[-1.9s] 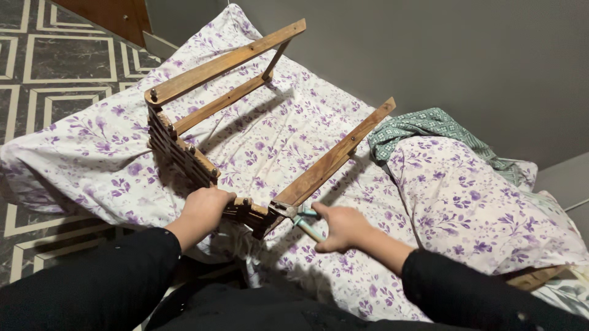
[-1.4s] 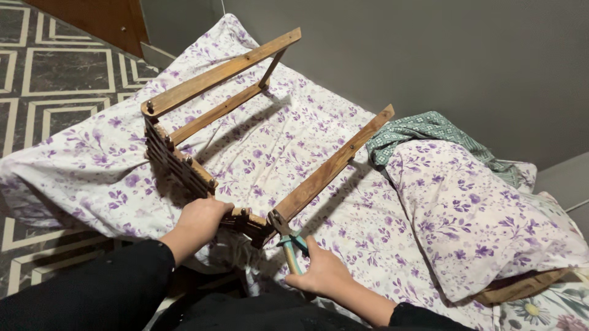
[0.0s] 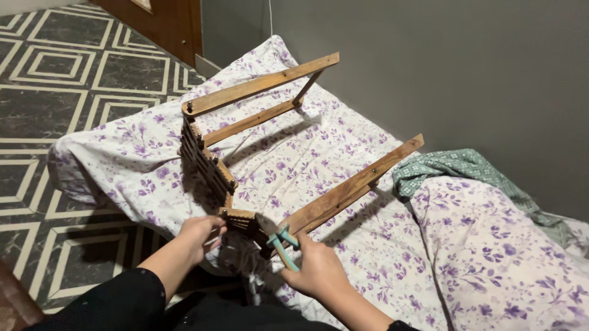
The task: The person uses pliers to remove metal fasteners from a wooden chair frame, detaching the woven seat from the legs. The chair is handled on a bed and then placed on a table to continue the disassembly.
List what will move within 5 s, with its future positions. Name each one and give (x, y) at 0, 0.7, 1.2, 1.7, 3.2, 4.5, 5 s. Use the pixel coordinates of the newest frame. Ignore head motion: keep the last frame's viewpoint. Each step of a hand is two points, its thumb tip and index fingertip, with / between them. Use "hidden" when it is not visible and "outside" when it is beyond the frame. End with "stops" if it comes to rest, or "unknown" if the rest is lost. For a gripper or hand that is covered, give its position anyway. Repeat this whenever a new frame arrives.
wooden folding chair with woven slat seat: (219, 188) (226, 182) (227, 179) (232, 178) (225, 179) (268, 72) (274, 50)
teal and yellow handled pliers: (279, 241) (350, 312) (354, 312) (353, 288) (313, 251) stops
left hand: (222, 221)/(225, 221) (252, 205)/(239, 209) (254, 203)/(244, 216) (215, 179)/(209, 170) (175, 131)/(185, 128) outside outside
right hand: (287, 269)/(300, 246) outside/(360, 329) (347, 324)/outside (347, 293)/(348, 306) (256, 240)/(265, 247) (454, 15)/(443, 73) (423, 9)/(411, 50)

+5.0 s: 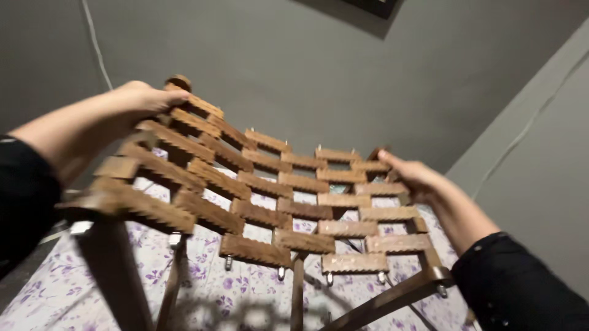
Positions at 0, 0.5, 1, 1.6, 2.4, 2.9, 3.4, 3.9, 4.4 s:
wooden folding chair with woven slat seat: (281, 202) (283, 208) (278, 214) (265, 214) (188, 189) (250, 278) (233, 304) (212, 309) (223, 306)
left hand: (193, 93)/(180, 113) (196, 112)/(175, 126) (199, 113)/(177, 123) (186, 103)/(171, 121) (149, 96)/(126, 117) (231, 177)/(212, 190) (229, 242)/(212, 248) (195, 267)/(186, 266) outside
right hand: (381, 151)/(372, 170) (362, 149)/(365, 167) (353, 151)/(377, 153) (343, 151)/(349, 164) (287, 138)/(283, 148) (325, 251)/(322, 261) (323, 290)/(321, 298) outside outside

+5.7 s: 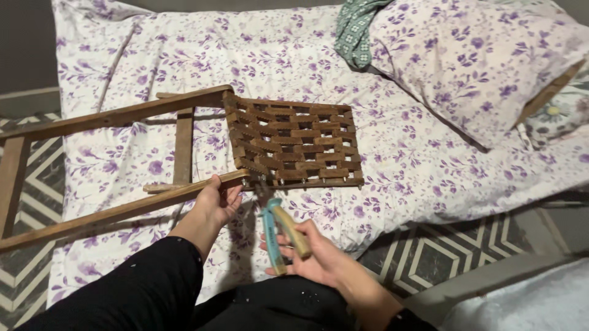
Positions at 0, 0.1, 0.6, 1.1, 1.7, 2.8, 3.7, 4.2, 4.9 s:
teal and yellow handled pliers: (276, 221) (265, 225) (256, 226) (258, 225) (259, 217) (247, 231) (252, 224) (257, 225) (335, 229)
right hand: (295, 225)/(275, 220) (283, 228)/(265, 225) (278, 227)/(254, 224) (269, 221)/(251, 231) (263, 242)/(274, 231) (264, 247)/(243, 238) (260, 241)/(239, 233) (260, 241)/(243, 232) (328, 236)/(324, 232)

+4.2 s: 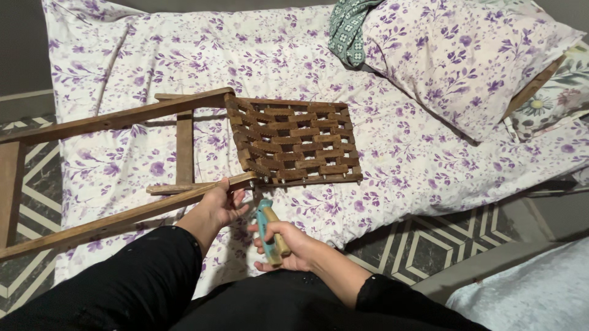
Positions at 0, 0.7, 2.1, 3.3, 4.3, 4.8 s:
wooden folding chair with woven slat seat: (262, 140) (258, 140) (326, 145) (346, 148) (496, 182) (499, 179)
teal and yellow handled pliers: (267, 221) (337, 224) (362, 181) (355, 155) outside outside
left hand: (226, 179)/(237, 183) (208, 179)/(226, 187) (313, 173)/(319, 176) (350, 192)/(359, 190) (468, 211)/(477, 206) (473, 206)/(480, 205)
right hand: (266, 237)/(248, 230) (331, 230)/(327, 226) (357, 174)/(350, 180) (369, 160)/(356, 160) outside/(577, 262) outside

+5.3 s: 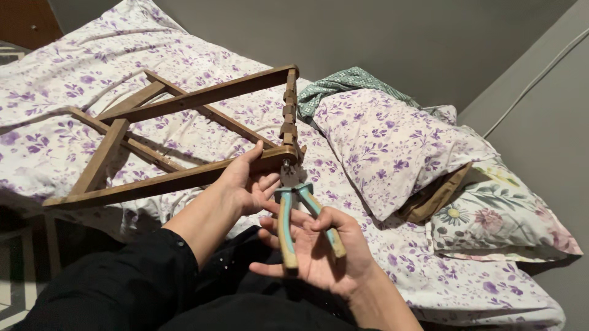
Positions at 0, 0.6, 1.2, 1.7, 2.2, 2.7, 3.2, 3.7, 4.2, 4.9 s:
wooden folding chair with woven slat seat: (291, 129) (289, 130) (290, 132) (291, 133) (294, 137) (295, 138) (295, 140) (296, 141) (297, 144) (296, 151)
teal and yellow handled pliers: (299, 210) (292, 209) (290, 211) (293, 209) (297, 217) (299, 216) (305, 210) (300, 217) (306, 211) (325, 227)
left hand: (261, 141)/(272, 156) (260, 143)/(272, 157) (261, 144)/(273, 157) (262, 146)/(275, 160) (264, 148)/(275, 161) (266, 149)/(276, 162) (266, 149)/(275, 163) (266, 152)/(276, 165) (266, 153)/(276, 167) (267, 161)/(274, 170)
right hand: (317, 225)/(265, 207) (311, 223)/(259, 203) (290, 238)/(270, 214) (306, 226)/(270, 204) (287, 240)/(278, 218) (300, 237)/(277, 217) (319, 222)/(280, 205) (283, 239)/(280, 223) (316, 225)/(280, 206) (325, 234)/(303, 232)

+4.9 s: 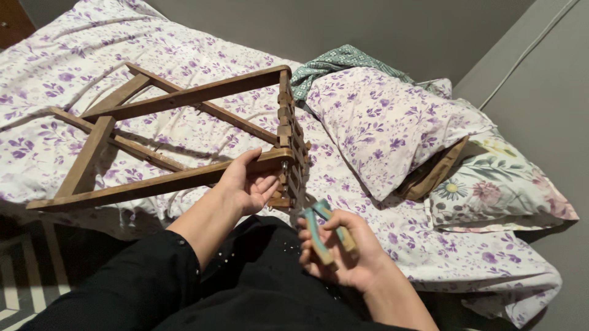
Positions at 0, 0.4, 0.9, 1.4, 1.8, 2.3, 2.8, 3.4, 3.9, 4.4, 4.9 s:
wooden folding chair with woven slat seat: (289, 138) (292, 144) (295, 145) (287, 152) (257, 162) (249, 160) (252, 148) (221, 123) (43, 119) outside outside
teal and yellow handled pliers: (320, 221) (354, 227) (336, 198) (342, 200) (327, 182) hidden hidden hidden hidden hidden hidden
left hand: (259, 150)/(268, 160) (260, 157)/(269, 163) (225, 163)/(237, 170) (210, 138)/(212, 145) (175, 152)/(170, 156) (182, 165)/(178, 166) (178, 155)/(178, 156) (105, 130)/(105, 136) outside outside outside
right hand: (323, 224)/(301, 223) (346, 225)/(347, 230) (331, 215)/(341, 214) (344, 187)/(341, 193) (295, 134)/(294, 136) (251, 137)/(260, 137) (254, 126)/(256, 124) (213, 81)/(207, 78) outside outside outside

